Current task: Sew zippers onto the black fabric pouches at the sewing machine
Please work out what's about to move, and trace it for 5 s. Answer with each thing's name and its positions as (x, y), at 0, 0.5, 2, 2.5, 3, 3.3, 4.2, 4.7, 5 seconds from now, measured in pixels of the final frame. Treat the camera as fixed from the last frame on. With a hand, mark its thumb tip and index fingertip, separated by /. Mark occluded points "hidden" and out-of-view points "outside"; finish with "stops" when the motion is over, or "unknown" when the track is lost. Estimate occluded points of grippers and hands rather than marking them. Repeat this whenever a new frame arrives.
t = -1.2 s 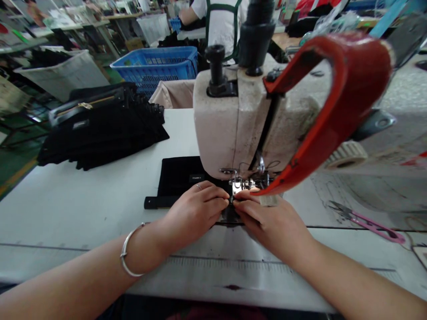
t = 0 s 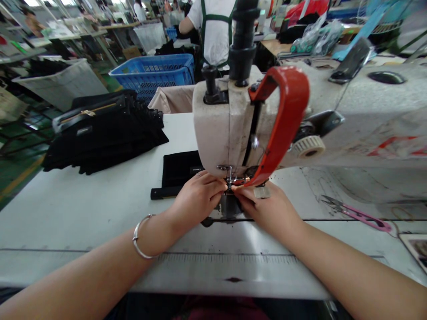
black zippered fabric pouch: (185, 172) (186, 171) outside hidden hidden hidden hidden hidden hidden
black zippered fabric pouch: (95, 134) (95, 134) (95, 134) (95, 134) (15, 78) (157, 238) outside hidden outside
left hand: (223, 189)/(228, 190) (222, 189)/(227, 190) outside/(8, 318) (89, 168)/(86, 155) outside/(25, 98) (154, 222)/(163, 212) outside/(199, 283) unknown

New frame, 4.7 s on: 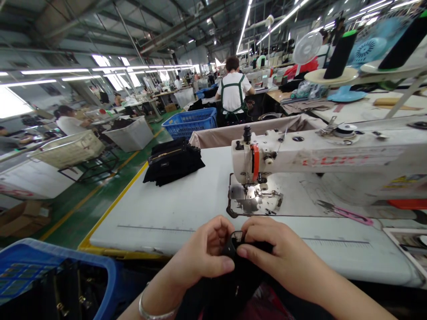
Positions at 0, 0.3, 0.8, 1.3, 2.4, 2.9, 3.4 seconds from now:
black zippered fabric pouch: (234, 280) (239, 270) (240, 259) (240, 259) (211, 223) (216, 219) (215, 221)
left hand: (237, 267)/(234, 241) (235, 252)/(236, 233) (234, 236)/(232, 225) (228, 232)/(227, 224) (227, 199)/(228, 201) (232, 199)/(234, 200) (237, 199)/(241, 200)
right hand: (239, 249)/(251, 259) (243, 242)/(255, 254) (248, 234)/(256, 246) (251, 237)/(263, 248) (268, 224)/(267, 225) unknown

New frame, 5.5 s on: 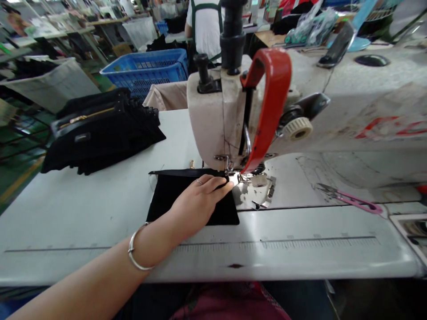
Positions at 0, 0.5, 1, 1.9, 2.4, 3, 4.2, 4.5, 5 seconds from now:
black zippered fabric pouch: (190, 197) (190, 197) (192, 196) (190, 197) (191, 196) (191, 197) (188, 186) (189, 181) (192, 180)
metal swing-away seam guide: (268, 191) (268, 191) (268, 191) (260, 191) (262, 191) (261, 185) (259, 179) stops
left hand: (216, 196)/(233, 186) (216, 195)/(233, 188) (217, 195)/(233, 187) (216, 196)/(233, 187) (215, 196)/(233, 188) (215, 197)/(232, 188) (216, 203)/(232, 189) (222, 203)/(232, 195) (221, 207)/(231, 204)

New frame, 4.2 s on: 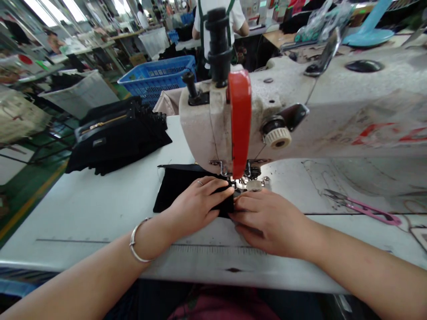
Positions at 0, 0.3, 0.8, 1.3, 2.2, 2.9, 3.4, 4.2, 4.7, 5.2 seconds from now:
black zippered fabric pouch: (190, 188) (192, 183) (193, 183) (193, 183) (192, 182) (189, 171) (187, 162) (195, 234) (203, 242) (208, 224)
left hand: (217, 206)/(233, 193) (223, 206)/(233, 198) (222, 210)/(232, 208) (226, 208)/(235, 207) (227, 208)/(235, 208) (222, 195)/(229, 195) (219, 181)/(226, 182) (214, 198)/(226, 188) (221, 199)/(229, 193) (190, 214)/(179, 212)
right hand: (238, 226)/(231, 222) (238, 225)/(231, 220) (249, 219)/(242, 221) (249, 217)/(242, 219) (247, 217)/(233, 213) (243, 208)/(233, 197) (240, 204)/(231, 192) (241, 212)/(227, 201) (240, 213)/(228, 199) (244, 213)/(233, 208)

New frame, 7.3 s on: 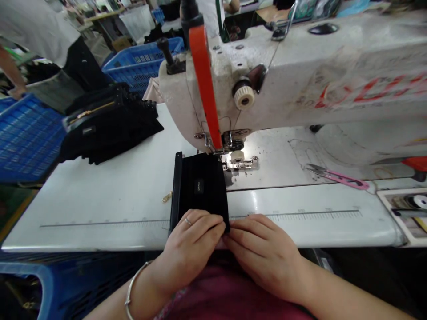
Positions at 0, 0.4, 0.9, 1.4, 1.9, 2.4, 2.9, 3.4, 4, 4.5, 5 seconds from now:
black zippered fabric pouch: (199, 193) (200, 193) (199, 192) (199, 192) (198, 182) (195, 165) (183, 145) (182, 141) (177, 185) (181, 192) (180, 180)
left hand: (217, 234)/(227, 227) (216, 232)/(227, 228) (217, 229)/(227, 228) (216, 236)/(227, 237) (211, 227)/(224, 223) (212, 195)/(224, 194) (212, 167)/(220, 169) (211, 162)/(217, 164) (212, 184)/(220, 175) (213, 195)/(223, 183) (216, 201)/(225, 189)
right hand: (235, 249)/(225, 244) (236, 251)/(225, 245) (239, 247)/(229, 240) (240, 246)/(229, 239) (236, 234)/(222, 226) (230, 204)/(222, 200) (230, 185)/(222, 179) (229, 184)/(221, 179) (233, 187)/(224, 183) (233, 193)/(225, 194) (236, 193)/(222, 187)

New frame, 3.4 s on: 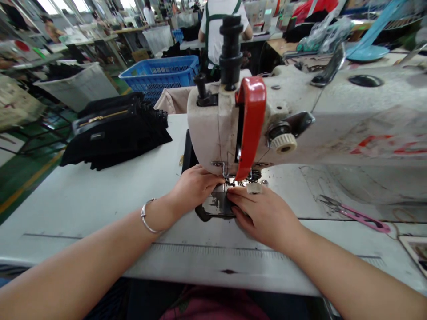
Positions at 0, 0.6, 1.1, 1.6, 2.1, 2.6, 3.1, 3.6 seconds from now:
black zippered fabric pouch: (190, 156) (180, 203) (184, 212) (184, 198) (182, 180) (184, 172) (184, 177) (186, 170)
metal swing-away seam guide: (255, 184) (255, 184) (255, 184) (255, 184) (255, 184) (249, 198) (270, 188) hidden
left hand: (218, 180)/(224, 182) (218, 206)/(227, 195) (218, 218)/(229, 206) (221, 226)/(232, 213) (224, 204)/(229, 194) (218, 200)/(225, 196) (224, 202)/(230, 200) (224, 189)/(229, 190)
right hand: (236, 207)/(227, 200) (240, 211)/(230, 205) (240, 219)/(230, 217) (242, 218)/(228, 210) (245, 208)/(230, 197) (245, 196)/(251, 203) (236, 204)/(233, 207) (238, 194)/(233, 194)

